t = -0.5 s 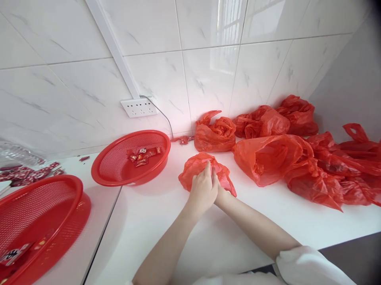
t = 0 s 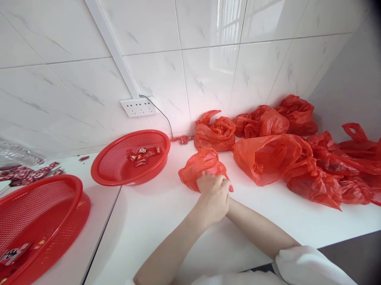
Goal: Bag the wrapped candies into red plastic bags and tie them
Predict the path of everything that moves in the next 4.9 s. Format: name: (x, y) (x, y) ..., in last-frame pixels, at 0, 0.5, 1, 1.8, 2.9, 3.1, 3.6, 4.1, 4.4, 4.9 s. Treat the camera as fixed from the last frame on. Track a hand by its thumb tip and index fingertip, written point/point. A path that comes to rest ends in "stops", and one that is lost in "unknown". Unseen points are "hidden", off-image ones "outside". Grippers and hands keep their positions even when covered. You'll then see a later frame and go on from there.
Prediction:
red plastic bag: (202, 168) (197, 168) (200, 174) (195, 192) (182, 194) stops
red plastic colander basket: (131, 158) (131, 158) (131, 158) (131, 158) (129, 158) (132, 153) (160, 144) (159, 140) (159, 141) (180, 140)
red and gold wrapped candy: hidden hidden hidden hidden hidden hidden hidden (186, 172) (198, 170) (198, 175)
red, black and white wrapped candy: hidden hidden hidden hidden hidden hidden (176, 166) (176, 166) (176, 166) (186, 168)
left hand: (227, 191)/(232, 191) (191, 166)/(189, 165) (190, 180)/(189, 180) unknown

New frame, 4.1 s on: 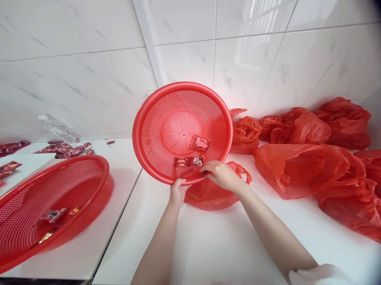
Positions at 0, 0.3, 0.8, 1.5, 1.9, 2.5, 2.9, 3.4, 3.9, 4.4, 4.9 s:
red plastic colander basket: (183, 133) (183, 134) (204, 136) (182, 135) (201, 135) (190, 132) (188, 131) (193, 135) (192, 135) (187, 133) (184, 130)
red and gold wrapped candy: (204, 169) (218, 169) (218, 174) (217, 181) (217, 181) (217, 181) hidden hidden hidden hidden hidden
red, black and white wrapped candy: (196, 162) (196, 162) (206, 165) (219, 161) (219, 173) (218, 191) (218, 191) (218, 191) (218, 191) (218, 191) hidden
dark red wrapped candy: (180, 162) (180, 162) (180, 162) (180, 162) (199, 168) (216, 158) (218, 181) hidden hidden hidden hidden
red and yellow wrapped candy: hidden hidden hidden (203, 160) (203, 160) (203, 160) (203, 160) (203, 172) (213, 159) (216, 165) (215, 184)
left hand: (186, 178)/(189, 171) (186, 178)/(188, 172) (196, 183)/(199, 177) (187, 177)/(190, 174) (195, 182)/(198, 175) (190, 179)/(194, 175) (190, 179)/(193, 175) (192, 179)/(196, 173) (190, 178)/(194, 174) (188, 177)/(192, 173) (187, 177)/(187, 170)
right hand: (207, 173)/(200, 174) (215, 160)/(215, 168) (208, 164)/(205, 161) (218, 153)/(218, 162) (205, 170)/(199, 165) (215, 154)/(213, 153) (214, 167)/(214, 172) (202, 185)/(196, 174) (210, 159)/(205, 161) (213, 165)/(209, 169) (216, 175)/(212, 173)

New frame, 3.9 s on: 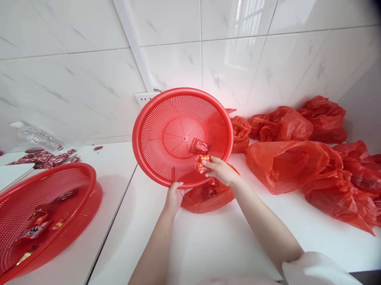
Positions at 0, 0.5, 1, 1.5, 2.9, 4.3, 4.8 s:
red plastic colander basket: (183, 138) (177, 136) (174, 133) (194, 136) (175, 133) (191, 129) (193, 130)
red plastic colander basket: (43, 220) (43, 220) (43, 220) (43, 220) (43, 220) (12, 236) (13, 237)
red and yellow wrapped candy: (204, 162) (207, 167) (206, 186) stops
square red candy packet: (199, 147) (199, 147) (199, 147) (199, 147) (208, 164) (217, 184) (217, 184)
left hand: (183, 181)/(187, 177) (181, 180)/(185, 176) (180, 180)/(180, 173) (188, 185)/(190, 178) (181, 181)/(185, 177) (103, 197)/(93, 195) (84, 207)/(95, 203)
right hand: (202, 161)/(197, 163) (204, 167)/(201, 171) (209, 176)/(205, 174) (207, 164)/(208, 169) (212, 149)/(203, 156) (228, 143)/(228, 146) (229, 144)/(229, 147)

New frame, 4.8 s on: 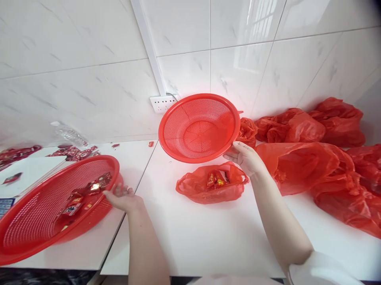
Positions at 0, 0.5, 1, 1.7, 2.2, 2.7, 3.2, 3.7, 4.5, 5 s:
red plastic bag: (212, 184) (212, 184) (212, 184) (212, 184) (207, 186) (216, 184) (215, 170) (219, 158) (209, 177) (201, 181)
red plastic colander basket: (199, 128) (176, 135) (51, 233) (53, 216) (74, 205) stops
red plastic colander basket: (61, 206) (114, 168) (166, 150) (165, 150) (166, 147) stops
left hand: (107, 192)/(115, 190) (112, 191)/(136, 179) (161, 169)/(167, 166) (159, 173)/(166, 177) (182, 183)/(181, 185) (173, 166)/(177, 165) (177, 152)/(174, 151) (168, 153)/(167, 157) (212, 163)/(218, 177) (199, 153)/(208, 152)
right hand: (233, 142)/(233, 145) (226, 148)/(222, 149) (130, 206)/(128, 210) (111, 220)/(116, 209) (224, 174)/(223, 159) (256, 156)/(252, 146) (256, 139)/(258, 133) (265, 133)/(268, 129) (221, 167)/(209, 160) (229, 169)/(224, 169)

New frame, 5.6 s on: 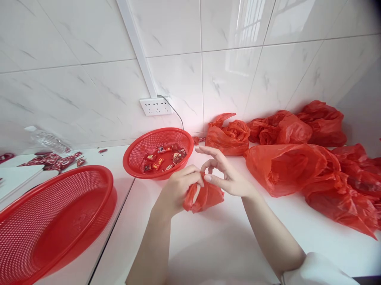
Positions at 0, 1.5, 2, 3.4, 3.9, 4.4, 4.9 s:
red plastic bag: (204, 195) (213, 182) (212, 196) outside outside stops
red plastic bag: hidden hidden hidden hidden (274, 169) (336, 99) (194, 164)
left hand: (199, 184)/(203, 191) (173, 166)/(176, 177) (189, 171)/(190, 165) (195, 179)/(196, 173) (194, 179)/(196, 174) (194, 174)/(196, 170) (180, 156)/(189, 159)
right hand: (206, 177)/(201, 149) (264, 134)/(255, 144) (211, 191)/(207, 168) (349, 148)/(349, 142) (271, 165)/(268, 167) (291, 137)/(290, 147) (212, 177)/(210, 179)

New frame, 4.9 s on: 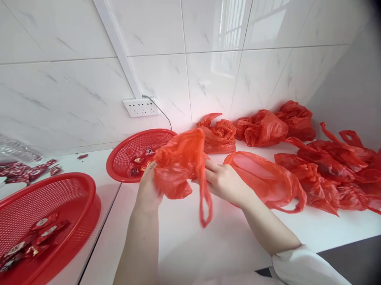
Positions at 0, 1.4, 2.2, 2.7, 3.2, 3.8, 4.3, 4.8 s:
red plastic bag: (182, 164) (220, 180) (211, 180) (198, 189) (189, 196) (180, 203) (192, 197) (191, 196)
left hand: (166, 157)/(176, 159) (204, 184)/(207, 185) (202, 184)/(200, 195) (194, 205)/(190, 199) (187, 215)/(182, 203) (176, 207)/(174, 206) (178, 214)/(175, 204) (174, 189)/(180, 188)
right hand: (200, 175)/(199, 177) (212, 164)/(216, 172) (221, 161)/(218, 158) (219, 192)/(217, 195) (202, 194)/(196, 190) (191, 202)/(188, 202) unknown

